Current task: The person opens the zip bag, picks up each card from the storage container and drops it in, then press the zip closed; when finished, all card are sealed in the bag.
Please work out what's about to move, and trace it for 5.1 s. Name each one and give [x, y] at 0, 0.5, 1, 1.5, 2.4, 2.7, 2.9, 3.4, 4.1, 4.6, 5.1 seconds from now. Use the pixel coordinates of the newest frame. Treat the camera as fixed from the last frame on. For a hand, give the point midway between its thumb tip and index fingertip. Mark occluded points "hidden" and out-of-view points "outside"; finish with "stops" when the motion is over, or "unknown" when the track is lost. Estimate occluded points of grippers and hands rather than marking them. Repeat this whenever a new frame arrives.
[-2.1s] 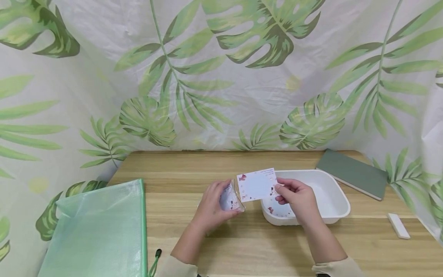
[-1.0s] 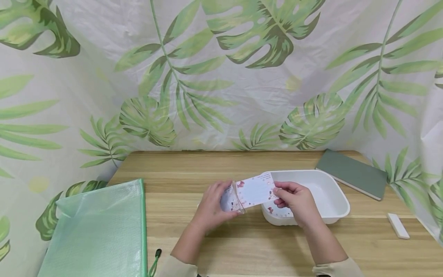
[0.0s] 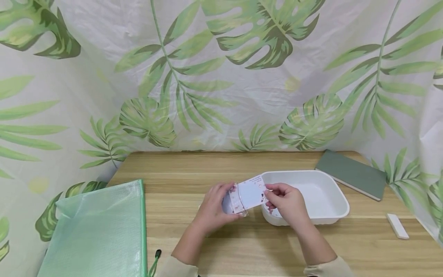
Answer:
white floral card: [247, 195] [239, 198] [234, 199] [231, 201] hidden hidden hidden hidden hidden hidden hidden
white floral card: [279, 204] [279, 204] [279, 204] [279, 204] [278, 203] [278, 202] [278, 202] [285, 197] [255, 186] [251, 190] [250, 190]
right hand: [255, 190] [246, 195] [240, 201] [235, 201] [273, 196] [275, 197] [277, 195] [282, 183] [267, 182] [263, 185] [261, 185]

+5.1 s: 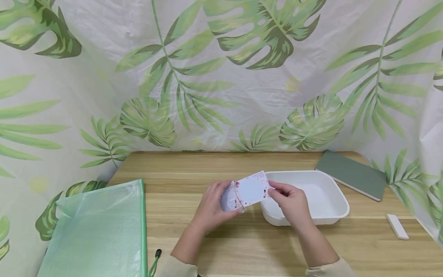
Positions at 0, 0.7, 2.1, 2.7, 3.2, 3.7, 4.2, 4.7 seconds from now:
clear plastic zip bag: [230, 199] [230, 199] [231, 200] [231, 200] [230, 200] [228, 202] [231, 212] [238, 212]
white floral card: [251, 190] [257, 184] [236, 197] [230, 200] [228, 201] [226, 205] [231, 217] [239, 219]
left hand: [227, 196] [226, 195] [229, 196] [229, 196] [229, 195] [225, 191] [219, 183] [221, 190]
right hand: [261, 185] [268, 182] [244, 194] [232, 200] [231, 199] [234, 197] [238, 191] [234, 188]

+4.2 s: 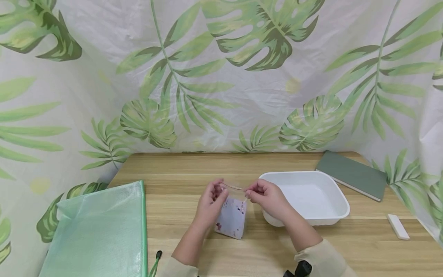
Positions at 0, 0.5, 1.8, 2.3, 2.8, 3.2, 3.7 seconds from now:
clear plastic zip bag: [231, 212] [239, 213] [237, 212] [238, 212] [230, 209] [221, 210] [224, 209]
white floral card: [231, 218] [239, 219] [237, 217] [239, 217] [231, 215] [221, 216] [224, 214]
left hand: [219, 184] [221, 191] [224, 192] [217, 192] [207, 186] stops
right hand: [238, 192] [234, 189] [232, 192] [238, 191] [229, 182] [225, 184] [229, 186]

